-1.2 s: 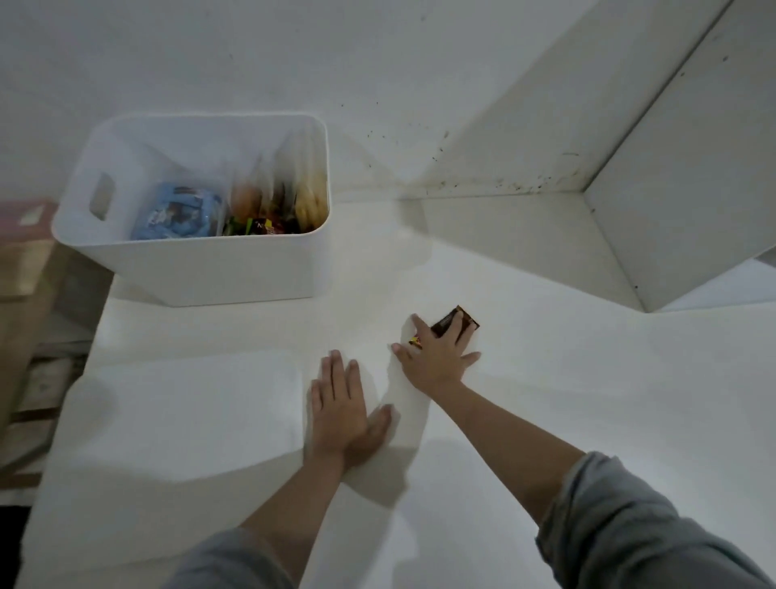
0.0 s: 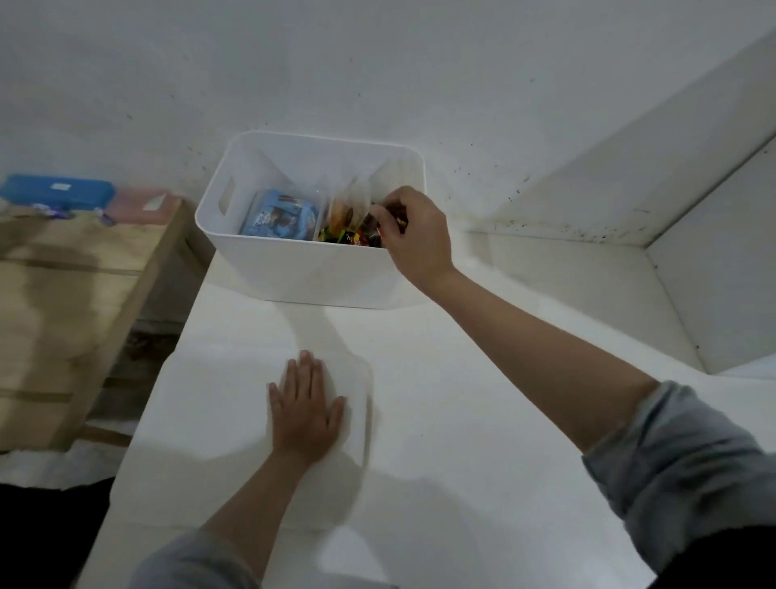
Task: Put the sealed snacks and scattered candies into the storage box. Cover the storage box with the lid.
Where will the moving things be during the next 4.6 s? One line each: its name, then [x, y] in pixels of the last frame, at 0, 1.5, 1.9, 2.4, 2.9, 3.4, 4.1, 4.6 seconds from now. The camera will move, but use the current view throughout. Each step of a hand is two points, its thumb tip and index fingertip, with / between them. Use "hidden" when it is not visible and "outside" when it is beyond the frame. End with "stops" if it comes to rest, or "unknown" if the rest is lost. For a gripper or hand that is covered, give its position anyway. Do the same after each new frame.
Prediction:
white rectangular storage box lid: [249, 431] [256, 431] [260, 362] [306, 218] [316, 186] [324, 179] [320, 186] [322, 186]
left hand: [341, 400]/[316, 372] [212, 457]/[123, 464] [214, 405]/[123, 400] [255, 237]/[174, 228] [272, 199]/[198, 204] [275, 195]/[202, 194] [270, 196]/[206, 193] [256, 187]/[211, 193]
right hand: [379, 208]/[386, 217] [322, 466]/[372, 419] [343, 422]/[386, 360] [380, 277]/[417, 233] [382, 226]/[420, 198] [398, 223]/[430, 190] [411, 211]/[429, 196] [419, 222]/[429, 201]

